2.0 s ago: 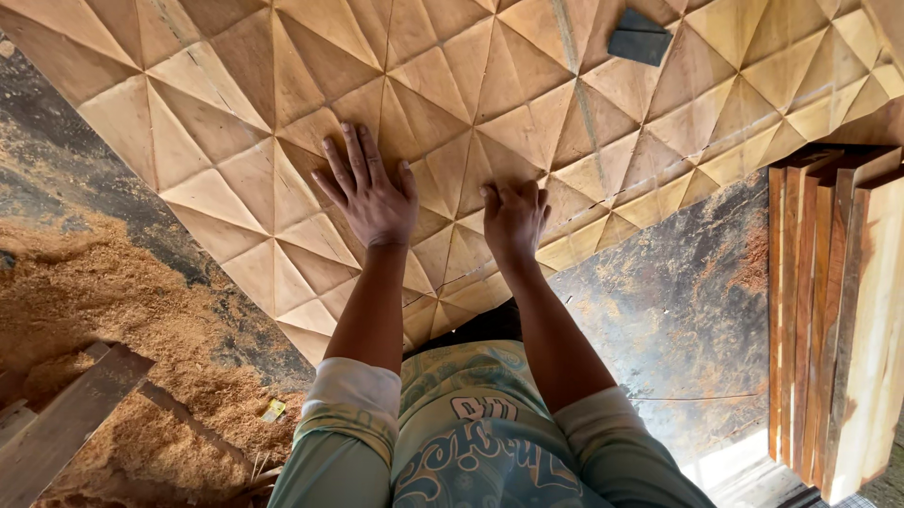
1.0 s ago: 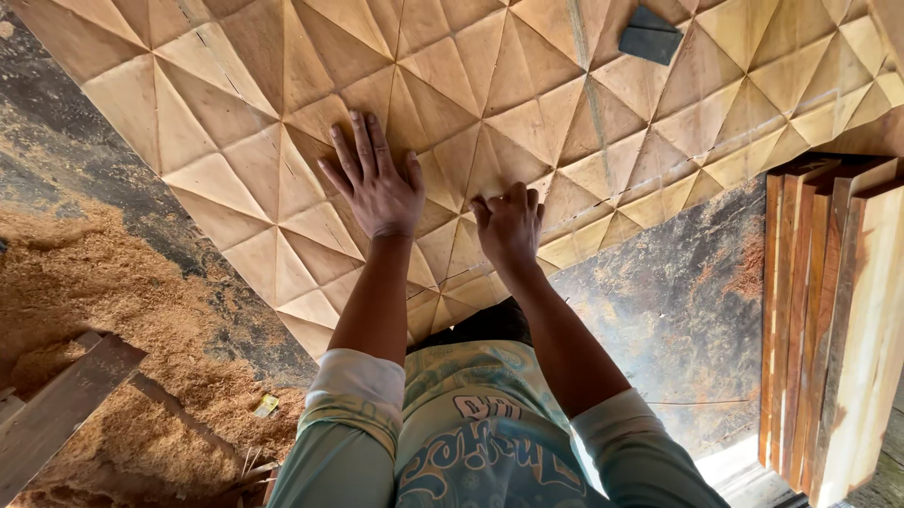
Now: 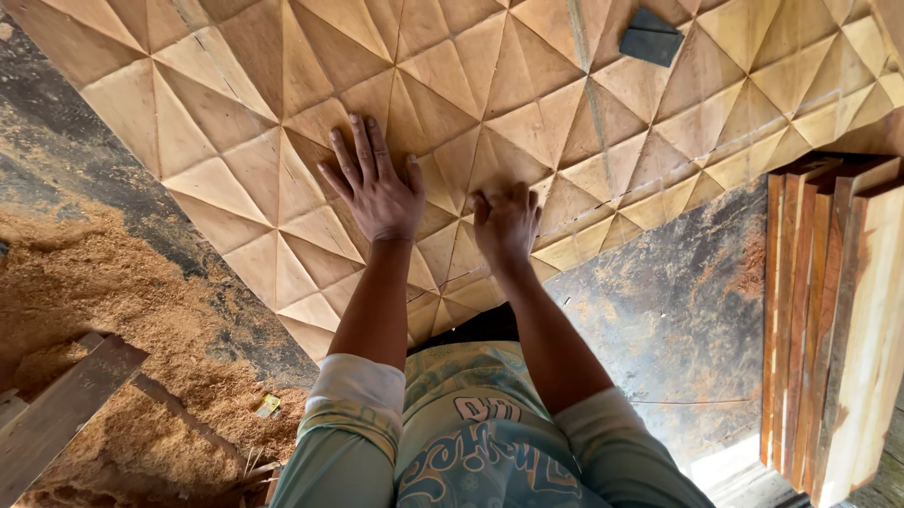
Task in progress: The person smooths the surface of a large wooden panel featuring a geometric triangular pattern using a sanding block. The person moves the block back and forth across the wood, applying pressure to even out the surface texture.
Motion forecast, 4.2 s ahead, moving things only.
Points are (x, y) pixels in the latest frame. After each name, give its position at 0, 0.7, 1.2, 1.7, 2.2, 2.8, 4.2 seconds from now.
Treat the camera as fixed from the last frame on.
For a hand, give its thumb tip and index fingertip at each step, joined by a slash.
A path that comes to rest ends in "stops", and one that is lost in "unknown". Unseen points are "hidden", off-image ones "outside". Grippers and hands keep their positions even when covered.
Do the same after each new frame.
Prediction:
small reddish-brown sanding block: (493, 193) (501, 195) (554, 143) (535, 173) (505, 134) (502, 142) (512, 158)
right hand: (472, 185)/(482, 189) (481, 179)/(491, 179) (552, 134)/(563, 151) (524, 190)/(527, 175) (484, 221)/(503, 157) (491, 215)/(498, 160) (478, 224)/(499, 158)

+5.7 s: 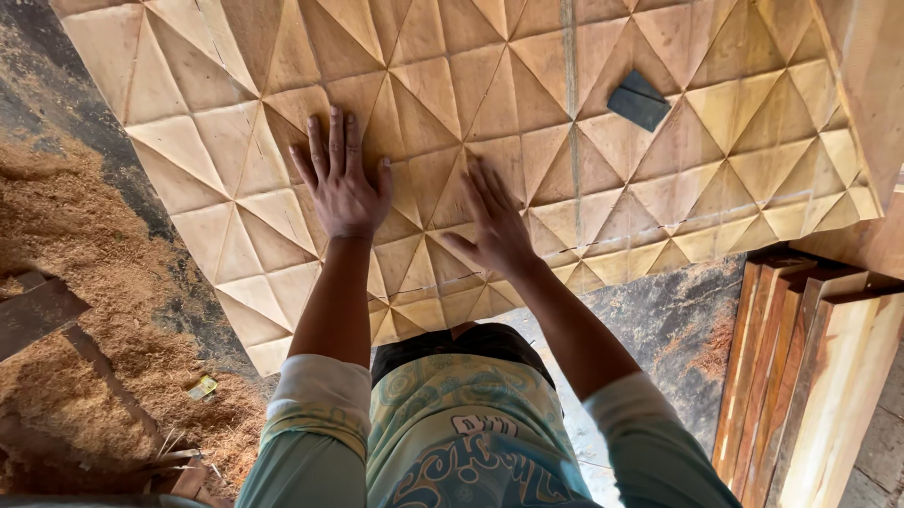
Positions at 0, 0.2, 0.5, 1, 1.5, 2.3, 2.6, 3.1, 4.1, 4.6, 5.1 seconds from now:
small reddish-brown sanding block: (475, 167) (477, 177) (474, 162) (481, 179) (476, 155) (472, 165) (482, 180) hidden hidden hidden (491, 280)
left hand: (385, 158)/(350, 112) (383, 158)/(349, 113) (386, 159)/(352, 112) (388, 159)/(353, 113) (385, 160)/(350, 112) (386, 157)/(350, 113) (386, 156)/(351, 111) (389, 154)/(354, 109) (388, 154)/(353, 109) (389, 156)/(354, 112) (353, 173)/(324, 119)
right hand: (450, 238)/(474, 176) (451, 240)/(472, 179) (445, 237)/(468, 179) (430, 230)/(469, 172) (418, 238)/(461, 177) (414, 241)/(460, 179) (432, 253)/(475, 197) (442, 257)/(489, 206) (438, 259)/(501, 222) (444, 262)/(492, 235) (485, 277)/(489, 276)

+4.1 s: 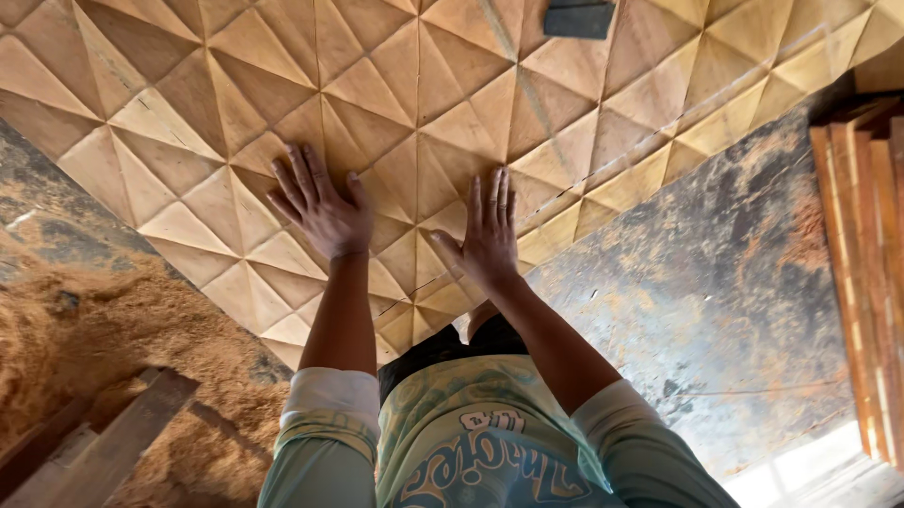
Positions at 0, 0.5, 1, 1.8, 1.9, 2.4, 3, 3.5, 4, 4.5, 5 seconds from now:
small reddish-brown sanding block: hidden hidden (493, 251) (386, 280) (383, 270) (384, 251) (400, 258) (400, 267) (397, 284) (415, 299) (459, 260)
left hand: (348, 172)/(301, 145) (350, 173)/(305, 147) (326, 201)/(283, 163) (258, 231)/(212, 212) stops
right hand: (432, 250)/(477, 194) (440, 251)/(474, 209) (486, 250)/(490, 248) (393, 309)/(382, 276) (379, 323)/(378, 274) (367, 329)/(387, 272) (353, 314)/(397, 266) (353, 320)/(399, 272) (347, 326)/(391, 276) (440, 313)/(428, 295) (461, 291)/(460, 263)

